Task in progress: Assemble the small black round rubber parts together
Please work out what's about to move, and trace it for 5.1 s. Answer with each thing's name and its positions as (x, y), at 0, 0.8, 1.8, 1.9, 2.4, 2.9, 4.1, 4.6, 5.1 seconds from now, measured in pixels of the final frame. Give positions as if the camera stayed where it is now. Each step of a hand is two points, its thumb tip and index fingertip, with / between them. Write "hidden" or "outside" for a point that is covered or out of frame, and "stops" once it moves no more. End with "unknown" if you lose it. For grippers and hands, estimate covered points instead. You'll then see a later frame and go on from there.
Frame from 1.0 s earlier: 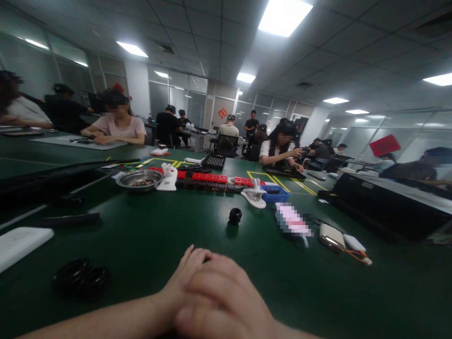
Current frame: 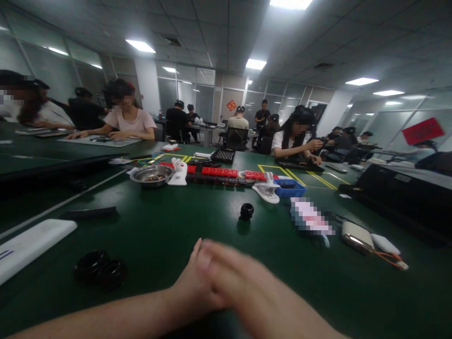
right hand: (222, 319)/(217, 249) (225, 290)/(228, 264) (236, 288)/(223, 267) (238, 292)/(224, 263) (231, 290)/(224, 260) (229, 290)/(228, 261) (243, 292)/(230, 250) (237, 287)/(232, 250) (235, 286)/(233, 256)

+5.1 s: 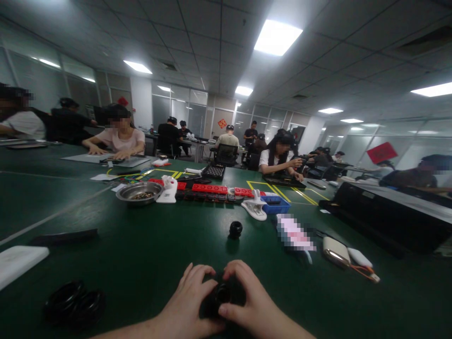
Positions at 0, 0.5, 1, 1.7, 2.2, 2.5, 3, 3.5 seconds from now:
right hand: (223, 311)/(221, 279) (225, 293)/(216, 281) (225, 299)/(220, 271) (228, 315)/(213, 290) (231, 317)/(212, 285) (219, 309)/(220, 278) (221, 310)/(224, 278) (221, 311)/(223, 285)

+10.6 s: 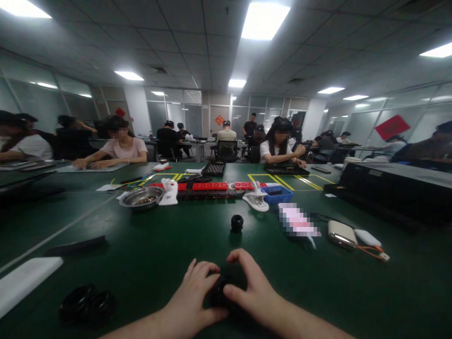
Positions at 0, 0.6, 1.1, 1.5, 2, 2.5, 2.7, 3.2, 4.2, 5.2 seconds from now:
right hand: (222, 290)/(226, 264) (225, 302)/(222, 261) (224, 300)/(223, 267) (225, 298)/(226, 262) (227, 296)/(225, 266) (229, 298)/(222, 271) (233, 302)/(221, 263) (232, 304)/(221, 265) (229, 297)/(223, 263) (228, 300)/(223, 264)

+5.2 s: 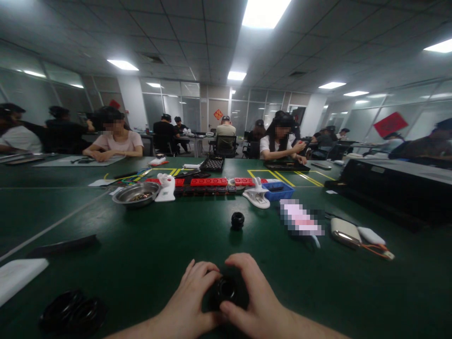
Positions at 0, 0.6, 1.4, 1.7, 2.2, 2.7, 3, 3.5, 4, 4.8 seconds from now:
right hand: (230, 306)/(224, 267) (230, 304)/(225, 274) (228, 308)/(224, 277) (237, 314)/(220, 279) (235, 309)/(220, 270) (236, 312)/(221, 270) (223, 309)/(225, 274) (223, 304)/(223, 278) (225, 300)/(219, 281) (231, 311)/(220, 279)

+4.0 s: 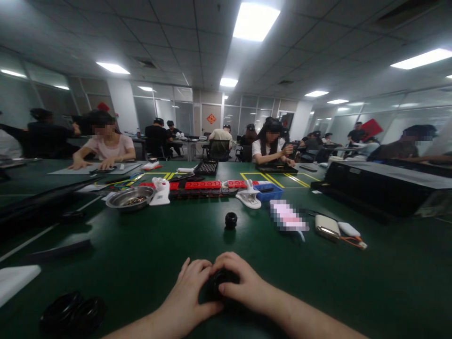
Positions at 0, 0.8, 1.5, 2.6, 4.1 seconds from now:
left hand: (218, 307)/(221, 275) (220, 308)/(222, 276) (220, 309)/(223, 279) (221, 309)/(221, 280) (225, 320)/(222, 283)
right hand: (220, 289)/(215, 274) (225, 298)/(216, 271) (224, 300)/(217, 267) (228, 290)/(217, 262) (226, 296)/(217, 270)

